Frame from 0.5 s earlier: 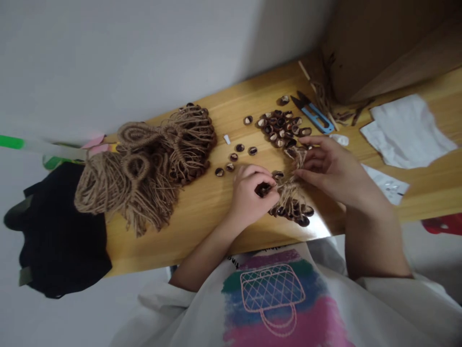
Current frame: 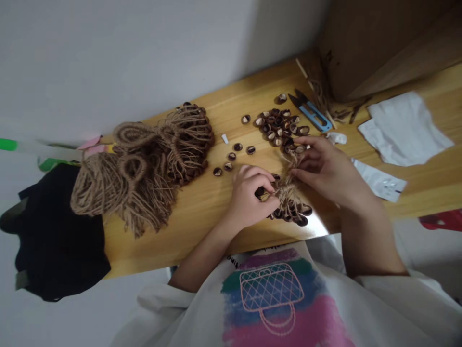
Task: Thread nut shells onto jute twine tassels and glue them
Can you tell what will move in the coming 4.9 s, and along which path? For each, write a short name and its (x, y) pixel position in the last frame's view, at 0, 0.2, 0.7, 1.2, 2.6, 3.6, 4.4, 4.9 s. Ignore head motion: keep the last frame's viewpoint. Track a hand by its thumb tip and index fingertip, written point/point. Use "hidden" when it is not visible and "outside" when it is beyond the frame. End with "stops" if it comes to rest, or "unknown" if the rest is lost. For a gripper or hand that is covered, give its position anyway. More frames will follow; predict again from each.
left hand: (270, 193)/(272, 198) (270, 193)/(270, 197) (269, 194)/(270, 198) (267, 193)/(269, 196) (268, 184)/(270, 187) (271, 183)/(272, 185) (272, 185)/(273, 188) (272, 185)/(274, 188)
right hand: (291, 172)/(292, 142) (291, 171)/(292, 142) (291, 166)/(295, 139) (292, 164)/(295, 134) (305, 159)/(308, 139) (283, 184)/(283, 161) (293, 186)/(291, 161) (293, 183)/(282, 176)

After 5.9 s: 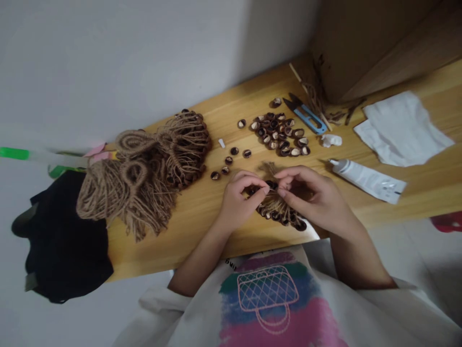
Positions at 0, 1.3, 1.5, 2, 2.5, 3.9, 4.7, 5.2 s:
dark brown nut shell: (247, 153) (247, 154) (246, 154) (259, 179) (265, 183) (268, 188) (271, 189) (272, 189)
left hand: (267, 188)/(267, 190) (247, 158)/(242, 149) (250, 155)/(243, 153) (258, 182)/(265, 174) (263, 188)/(268, 180) (267, 190)/(268, 184) (271, 191)/(273, 186) (272, 192)/(273, 187)
right hand: (280, 191)/(275, 178) (282, 187)/(280, 192) (281, 188)/(279, 192) (283, 190)/(281, 192) (284, 191)/(281, 193) (283, 198)/(279, 196) (281, 198)/(280, 196) (278, 195)/(277, 193)

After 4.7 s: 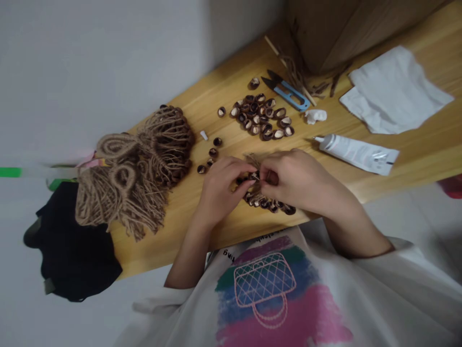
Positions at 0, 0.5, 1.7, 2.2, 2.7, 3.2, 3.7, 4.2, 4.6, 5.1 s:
left hand: (254, 178)/(255, 173) (255, 179)/(256, 174) (252, 178)/(258, 174) (253, 177)/(257, 174) (252, 178)/(251, 173) (251, 180)/(251, 173) (253, 181)/(253, 174) (252, 182)/(250, 175) (212, 166)/(212, 160) (212, 166)/(208, 157)
right hand: (267, 184)/(266, 182) (264, 181)/(263, 179) (262, 178)/(263, 176) (262, 178)/(262, 176) (262, 177)/(256, 175) (264, 180)/(255, 172) (263, 180)/(250, 178) (267, 177)/(256, 176) (266, 176)/(258, 173) (265, 178)/(256, 159)

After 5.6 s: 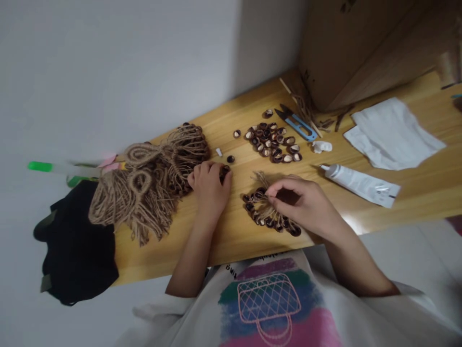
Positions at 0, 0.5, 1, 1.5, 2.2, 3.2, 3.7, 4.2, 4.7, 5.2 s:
dark brown nut shell: (231, 159) (231, 159) (242, 169) (255, 184) (260, 188) (262, 189) (263, 189) (265, 190) stops
left hand: (227, 173)/(224, 167) (232, 168)/(227, 161) (240, 171)/(242, 164) (256, 187)/(256, 181) (260, 191)/(263, 182) (261, 190)/(264, 183) (262, 190)/(266, 184) (264, 191)/(270, 186) (265, 192)/(271, 187) (267, 193)/(273, 188)
right hand: (275, 197)/(270, 197) (269, 196)/(267, 198) (271, 195)/(268, 198) (272, 195)/(269, 180) (275, 195)/(269, 176) (272, 198)/(271, 173) stops

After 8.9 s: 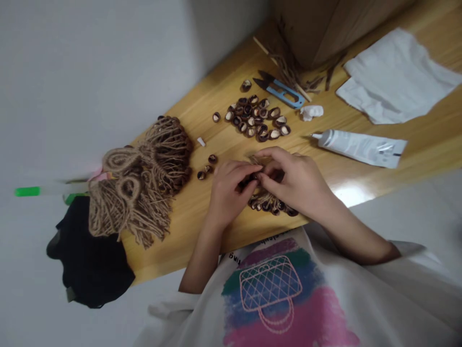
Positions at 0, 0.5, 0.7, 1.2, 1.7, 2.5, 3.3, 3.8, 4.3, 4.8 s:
small jute tassel with nut shells: (269, 198) (268, 197) (268, 196) (270, 189) (269, 190) (253, 198) (248, 200) (250, 193) stops
left hand: (256, 177)/(262, 170) (256, 177)/(261, 170) (257, 177)/(260, 168) (253, 178)/(255, 166) (249, 178)/(253, 171) (228, 200)/(236, 182) (219, 180)/(226, 172) (209, 176)/(217, 169) (228, 180)/(227, 164) (235, 180)/(231, 161)
right hand: (262, 176)/(255, 156) (263, 176)/(254, 157) (267, 177)/(257, 158) (285, 165)/(274, 153) (281, 164)/(274, 156) (259, 172)/(247, 172) (246, 177)/(223, 171) (253, 168)/(234, 166) (251, 165)/(232, 167) (246, 168)/(231, 166)

